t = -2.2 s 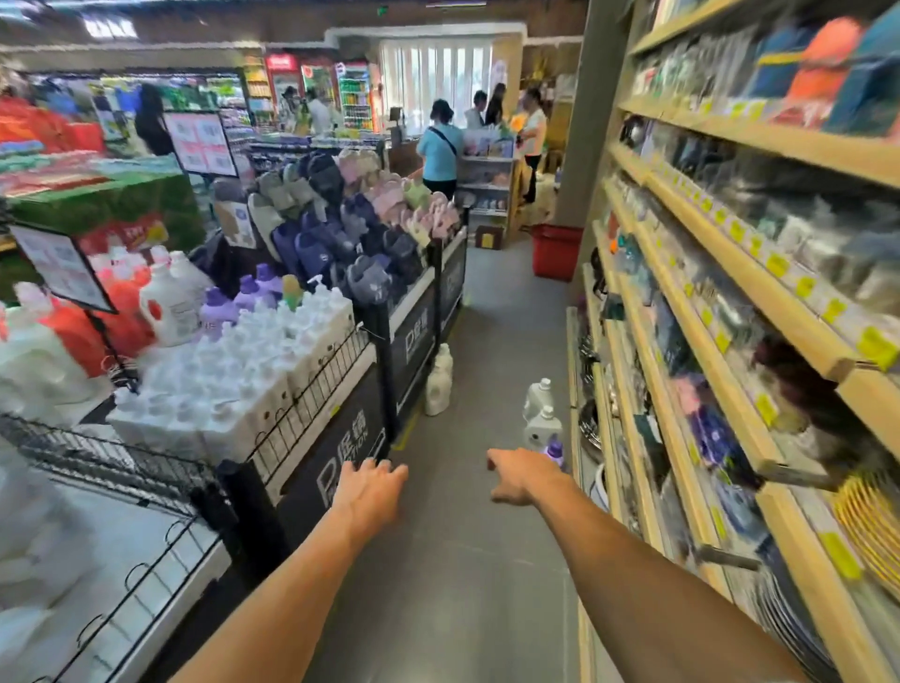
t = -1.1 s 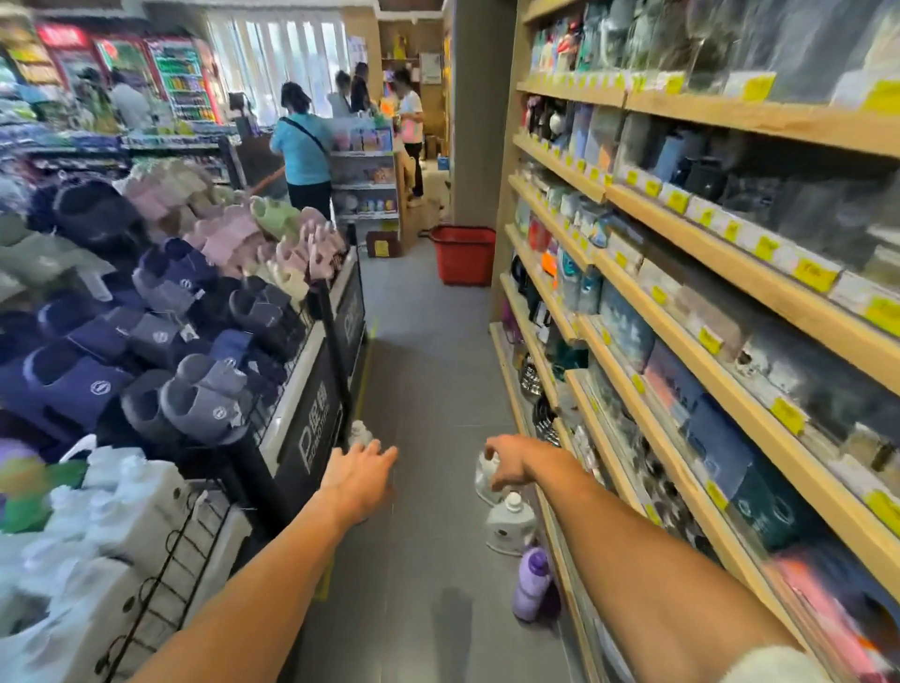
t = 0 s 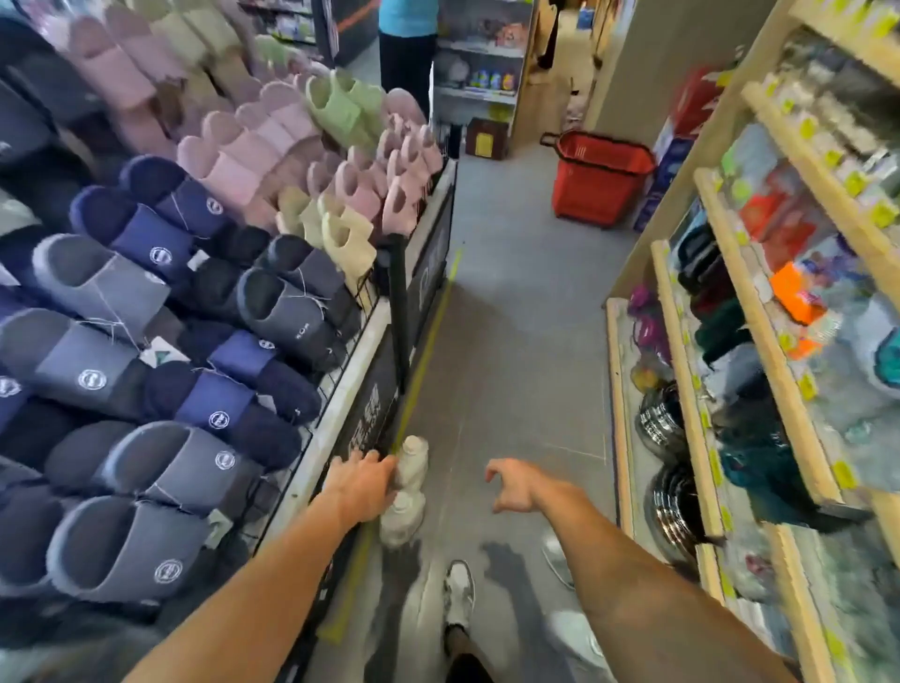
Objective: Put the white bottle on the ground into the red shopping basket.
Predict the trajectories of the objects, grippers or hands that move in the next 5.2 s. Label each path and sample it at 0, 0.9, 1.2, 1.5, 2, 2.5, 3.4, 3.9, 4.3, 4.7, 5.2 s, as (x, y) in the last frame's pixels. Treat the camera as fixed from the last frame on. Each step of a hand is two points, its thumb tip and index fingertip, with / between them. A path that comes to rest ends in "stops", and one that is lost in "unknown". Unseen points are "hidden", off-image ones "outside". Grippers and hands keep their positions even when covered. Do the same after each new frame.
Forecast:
white detergent bottle: (402, 518) (402, 518) (400, 522) (404, 526) (418, 508) (453, 437) (306, 373) hidden hidden hidden hidden
left hand: (395, 491)/(389, 470) (403, 528)/(388, 499) (405, 537)/(388, 517) (398, 538)/(387, 518) (416, 529)/(406, 496) (443, 458)/(433, 414) (300, 418)/(223, 343) unknown
right hand: (492, 513)/(487, 481) (434, 510)/(423, 479) (420, 521)/(406, 490) (420, 529)/(411, 497) (435, 523)/(431, 494) (473, 461)/(472, 427) (360, 400)/(325, 343) outside unknown

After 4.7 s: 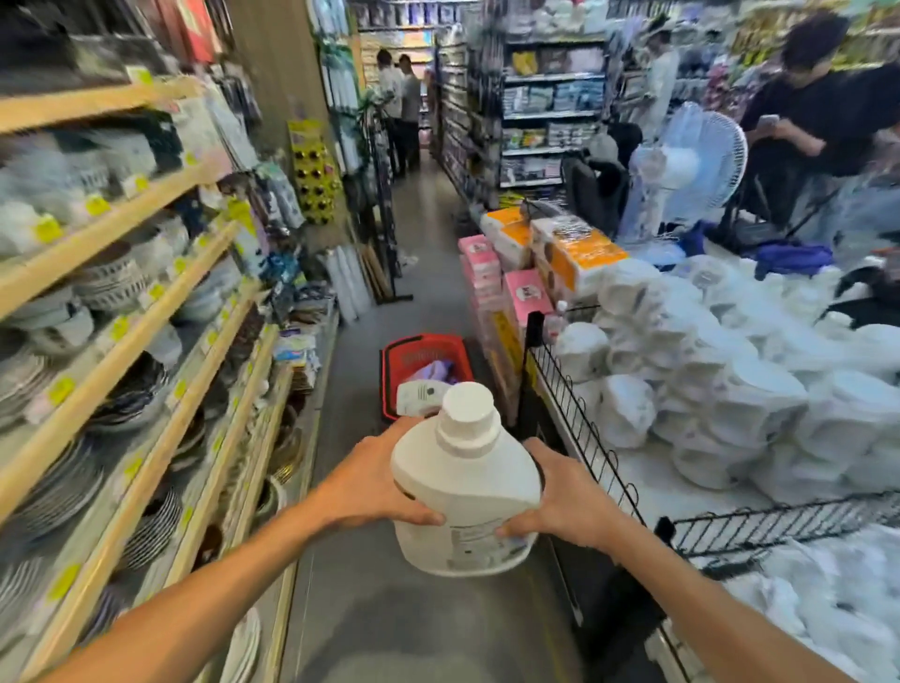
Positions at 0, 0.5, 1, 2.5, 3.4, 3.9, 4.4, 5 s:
white detergent bottle: (465, 487) (398, 361) (339, 294) (379, 283) (419, 346) (416, 303) (416, 303) hidden
left hand: (444, 517)/(444, 422) (383, 378)/(374, 332) (327, 305)/(326, 274) (370, 278)/(390, 273) (420, 339)/(423, 337) (418, 296)/(424, 294) (419, 264)/(431, 259) (424, 347)/(443, 349)
right hand: (503, 535)/(513, 468) (424, 385)/(420, 344) (363, 319)/(367, 295) (373, 303)/(392, 300) (413, 358)/(418, 364) (422, 312)/(433, 313) (422, 284)/(437, 285) (386, 380)/(396, 395)

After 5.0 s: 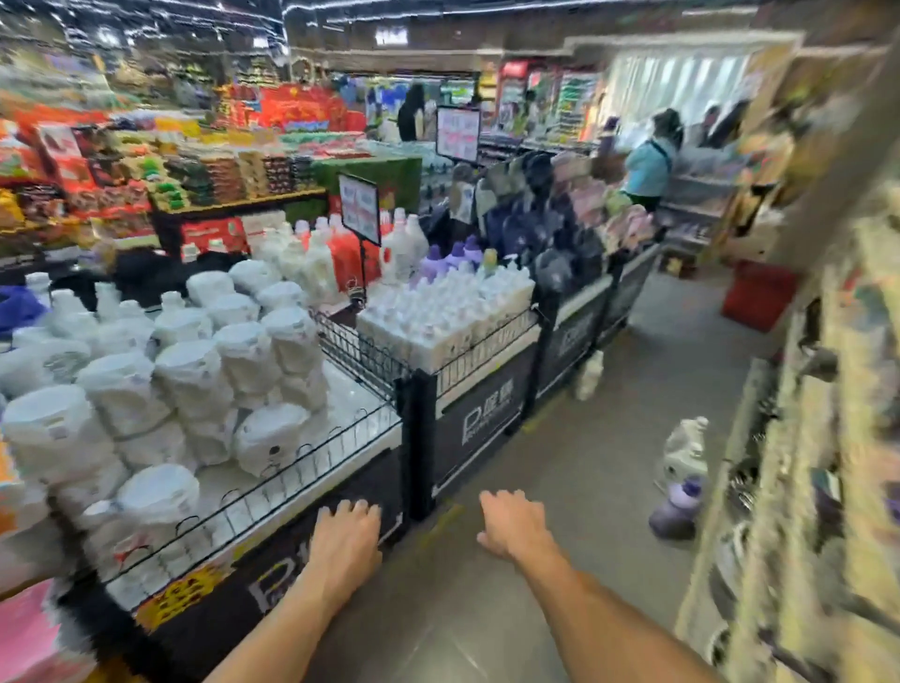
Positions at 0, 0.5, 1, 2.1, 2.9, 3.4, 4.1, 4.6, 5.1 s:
white detergent bottle: (589, 376) (589, 376) (589, 376) (589, 376) (589, 376) (589, 376) (592, 378) (601, 377) (643, 301)
left hand: (378, 549)/(373, 514) (541, 439)/(547, 425) (614, 373)/(620, 363) (616, 297)/(617, 291) (627, 297)/(624, 293) (625, 313)/(616, 311) (606, 372)/(589, 367) (610, 370)/(597, 364) (648, 290)/(637, 283)
right hand: (476, 530)/(485, 500) (636, 470)/(646, 458) (690, 408)/(702, 405) (683, 315)/(689, 313) (679, 291)/(679, 290) (658, 313)/(657, 312) (609, 378)/(597, 366) (613, 376)/(606, 368) (654, 301)/(651, 299)

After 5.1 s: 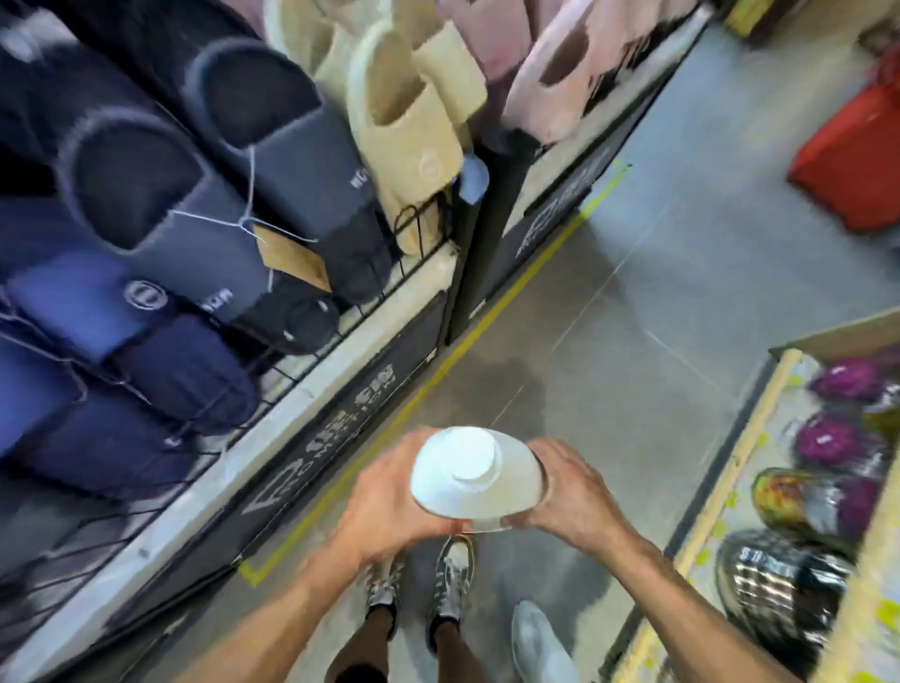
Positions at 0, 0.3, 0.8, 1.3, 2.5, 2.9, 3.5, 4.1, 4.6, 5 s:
white detergent bottle: (477, 479) (452, 505) outside hidden hidden hidden hidden hidden hidden hidden
left hand: (467, 535)/(449, 440) (404, 677)/(338, 421) unknown
right hand: (501, 531)/(515, 460) (506, 663)/(541, 487) outside unknown

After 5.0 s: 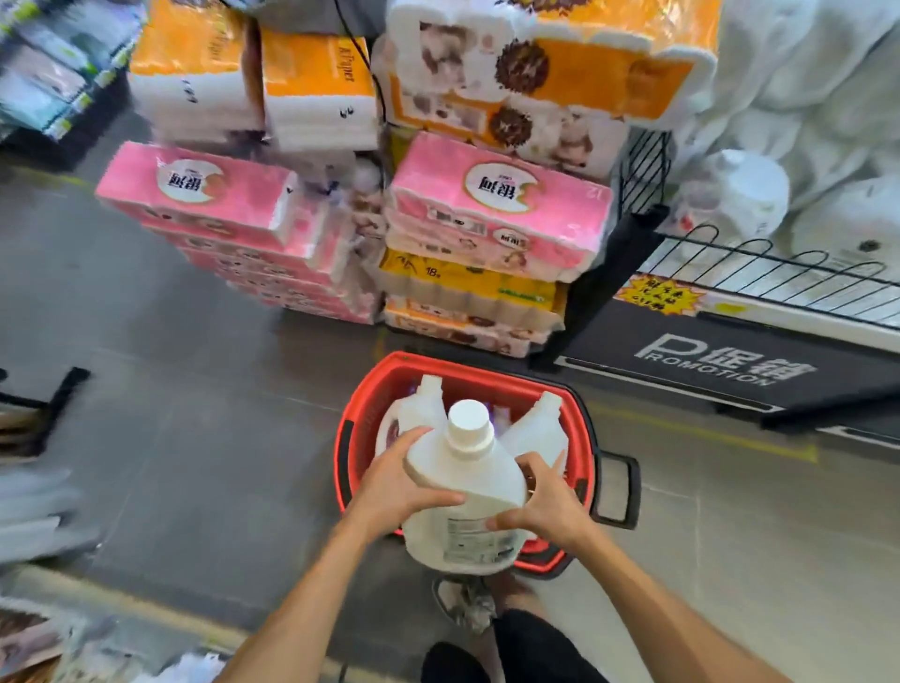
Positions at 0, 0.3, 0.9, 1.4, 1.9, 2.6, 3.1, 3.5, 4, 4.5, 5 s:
white detergent bottle: (465, 491) (452, 467) (451, 450) stops
left hand: (464, 499)/(439, 430) (455, 445)/(429, 403) (441, 414)/(440, 393) (502, 362)/(507, 324) (677, 325)/(698, 266) outside outside outside outside outside outside
right hand: (485, 525)/(507, 470) (469, 482)/(488, 449) (500, 429)/(505, 420) (573, 403)/(577, 374) (804, 399)/(826, 350) outside outside outside outside outside outside

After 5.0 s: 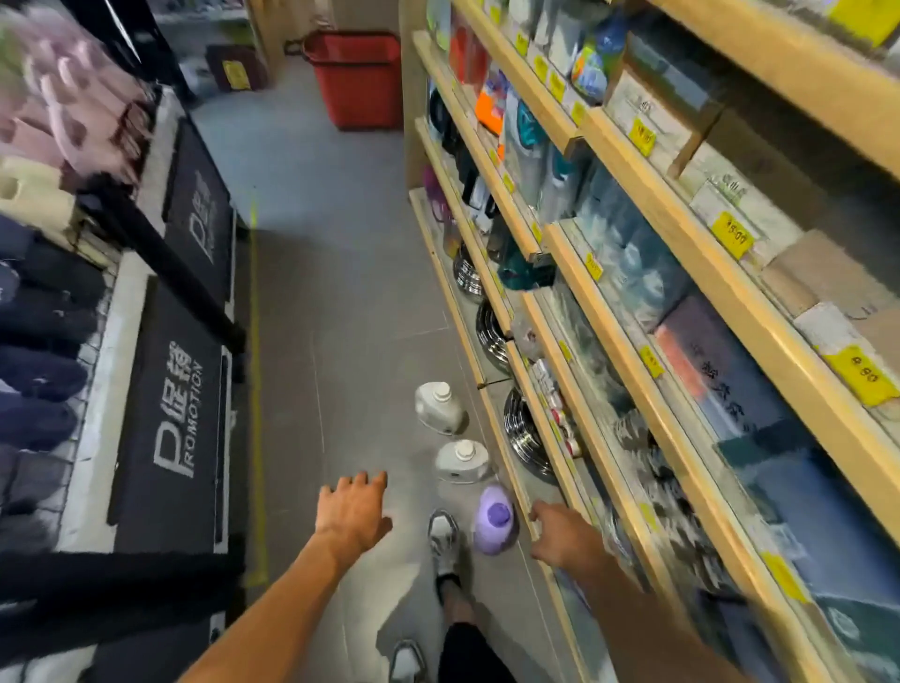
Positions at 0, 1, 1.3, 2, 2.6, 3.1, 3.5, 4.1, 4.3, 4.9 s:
white detergent bottle with round logo: (461, 460) (465, 463) (450, 447) (257, 360) outside hidden hidden hidden hidden hidden
left hand: (393, 510)/(383, 472) (450, 474)/(447, 450) (443, 457)/(438, 429) (249, 402)/(209, 359) outside unknown
right hand: (525, 540)/(531, 517) (465, 472)/(470, 442) (453, 459)/(456, 426) (270, 367)/(232, 327) outside unknown

